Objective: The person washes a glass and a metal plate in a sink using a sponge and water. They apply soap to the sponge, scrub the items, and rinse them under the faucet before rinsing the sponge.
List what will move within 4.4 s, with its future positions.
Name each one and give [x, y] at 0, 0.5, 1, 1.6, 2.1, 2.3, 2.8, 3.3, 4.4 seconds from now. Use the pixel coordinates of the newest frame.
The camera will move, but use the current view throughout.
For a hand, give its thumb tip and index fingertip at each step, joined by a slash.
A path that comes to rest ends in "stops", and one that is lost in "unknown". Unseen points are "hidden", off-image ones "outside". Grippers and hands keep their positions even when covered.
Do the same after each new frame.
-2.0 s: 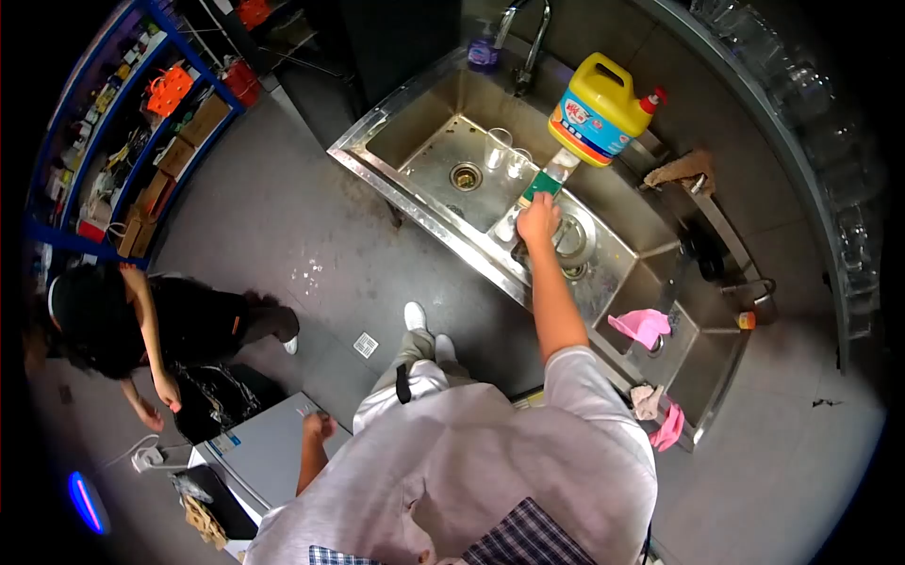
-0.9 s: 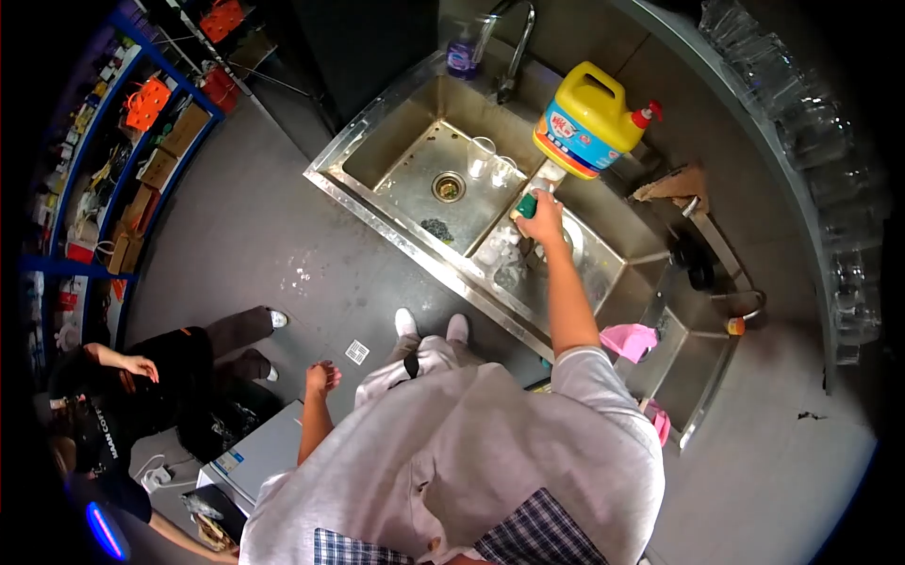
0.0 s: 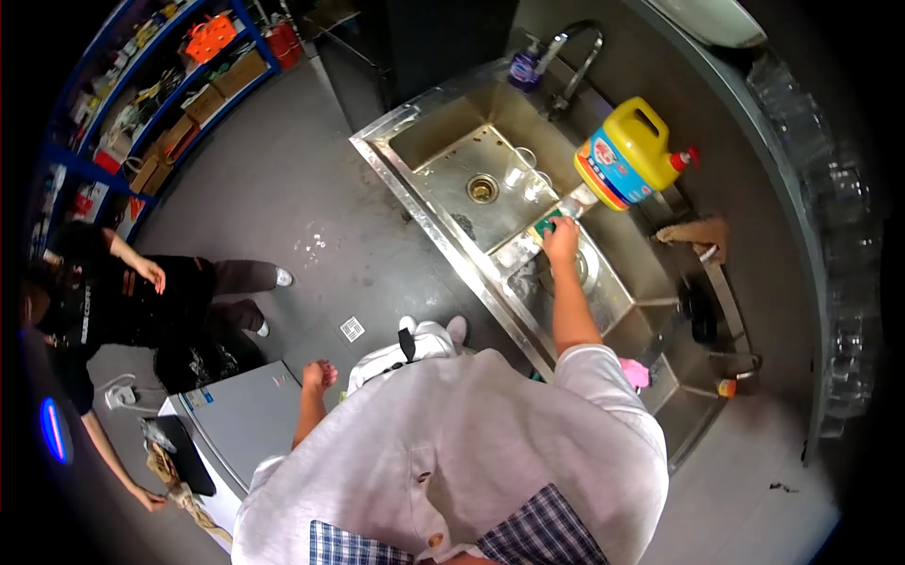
left hand: [319, 362]/[327, 362] [324, 383]/[331, 384] [316, 370]/[322, 371] [318, 375]/[322, 378] [312, 377]/[314, 379] [307, 369]/[311, 371] [309, 376]/[314, 377] stops
right hand: [548, 229]/[552, 220] [560, 223]/[561, 220] [559, 222]/[556, 220] [555, 220]/[552, 221] [557, 212]/[553, 214] [559, 211]/[558, 213] [571, 221]/[569, 223] [565, 231]/[563, 232] [547, 236]/[561, 212]

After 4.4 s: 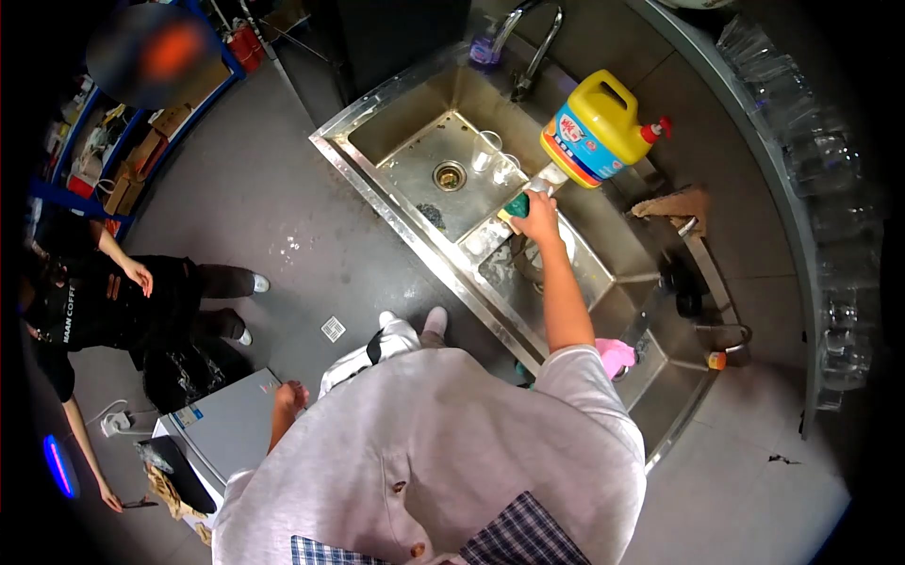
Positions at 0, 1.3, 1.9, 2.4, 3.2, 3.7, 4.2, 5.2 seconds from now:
left hand: [295, 381]/[298, 382] [307, 402]/[313, 402] [294, 378]/[302, 380] [316, 416]/[322, 419] [312, 410]/[317, 413] [292, 373]/[297, 377] [311, 354]/[314, 363] [269, 297]/[264, 299]
right hand: [515, 219]/[528, 192] [507, 224]/[518, 192] [503, 207]/[525, 186] [504, 205]/[524, 187] [501, 207]/[511, 190] [523, 194]/[540, 182] [508, 213]/[532, 210] [499, 200]/[533, 193]

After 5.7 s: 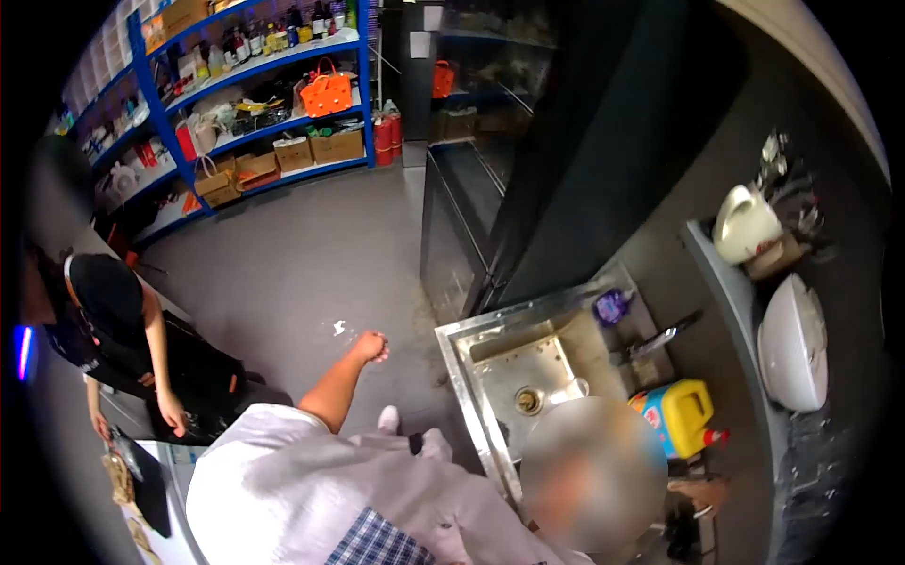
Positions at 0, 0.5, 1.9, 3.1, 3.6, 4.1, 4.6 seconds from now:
left hand: [386, 339]/[387, 340] [320, 469]/[316, 473] [368, 492]/[371, 491] [351, 531]/[354, 537] [375, 498]/[379, 501] [361, 522]/[365, 527] [362, 514]/[368, 515]
right hand: [572, 463]/[599, 465] [576, 457]/[604, 462] [561, 468]/[595, 457] [581, 477]/[595, 467] stops

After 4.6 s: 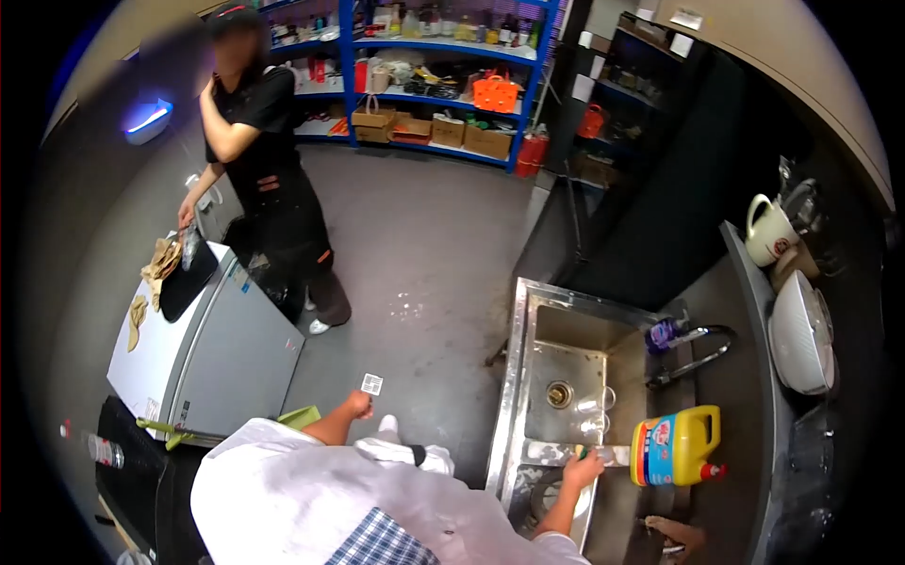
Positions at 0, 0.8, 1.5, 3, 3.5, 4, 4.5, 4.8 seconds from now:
green and yellow sponge: [581, 452] [579, 455] [579, 453] [563, 470] [563, 470] [569, 461] [577, 457] [580, 454]
left hand: [368, 396]/[372, 401] [398, 353]/[395, 352] [360, 397]/[363, 401] [390, 399]/[393, 404] [371, 396]/[374, 399] [369, 404]/[374, 408] [338, 416]/[342, 420] [334, 424]/[337, 429]
right hand: [577, 458]/[593, 452] [578, 456]/[596, 454] [574, 456]/[597, 455] [462, 420]/[473, 411] [449, 427]/[454, 418] [551, 464]/[590, 463] [565, 460]/[600, 457] [578, 456]/[594, 453]

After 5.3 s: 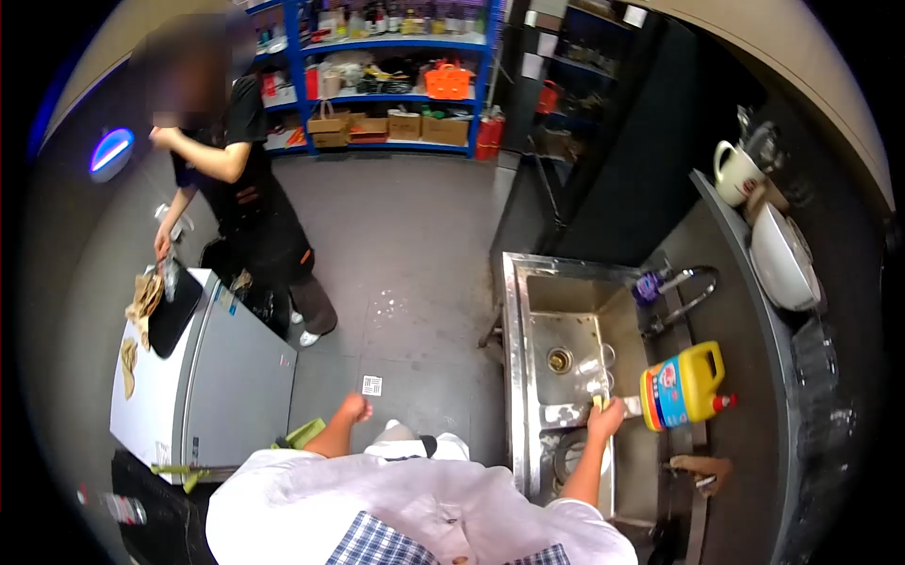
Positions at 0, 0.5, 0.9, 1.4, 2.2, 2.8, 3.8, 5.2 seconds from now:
left hand: [365, 400]/[370, 404] [350, 418]/[355, 420] [353, 421]/[358, 423] [348, 415]/[355, 419] [355, 407]/[360, 411] [348, 421]/[352, 426] [339, 429]/[343, 433] [333, 414]/[339, 417]
right hand: [599, 406]/[611, 400] [590, 413]/[610, 402] [587, 407]/[612, 404] [596, 398]/[618, 397] [596, 404]/[618, 403] [589, 408]/[614, 401] [585, 418]/[615, 403] [590, 410]/[609, 398]

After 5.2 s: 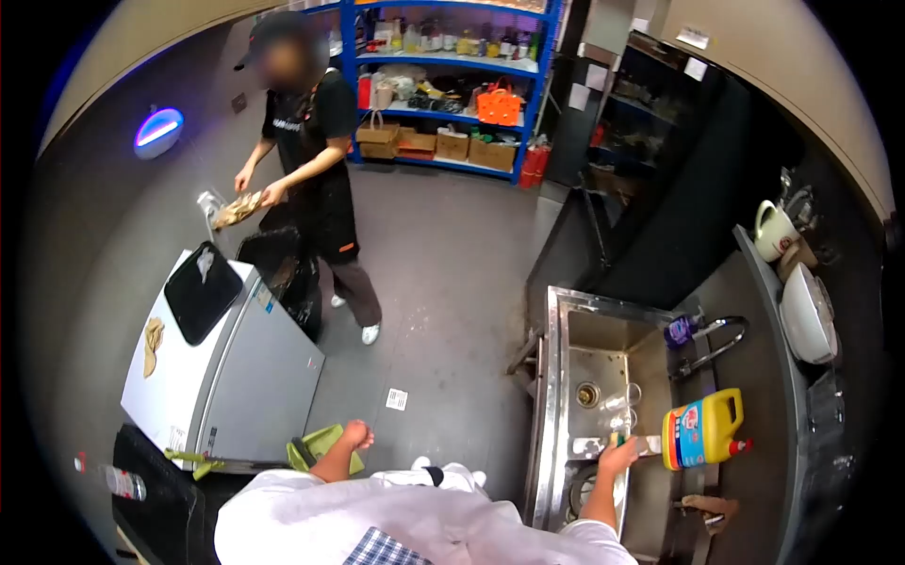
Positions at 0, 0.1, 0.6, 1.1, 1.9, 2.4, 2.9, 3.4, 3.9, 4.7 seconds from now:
left hand: [364, 425]/[370, 429] [363, 424]/[370, 426] [351, 451]/[356, 456] [345, 440]/[349, 445] [349, 447]/[353, 451] [339, 435]/[344, 441] [367, 436]/[370, 442] [379, 451]/[383, 458] [380, 445]/[383, 447] [371, 453]/[374, 458]
right hand: [616, 445]/[635, 436] [611, 447]/[629, 438] [615, 449]/[632, 438] [614, 453]/[629, 444] [612, 453]/[627, 447] [632, 439]/[636, 439] [625, 463]/[631, 463] [614, 452]/[631, 450] [608, 446]/[625, 443] [611, 439]/[634, 430]

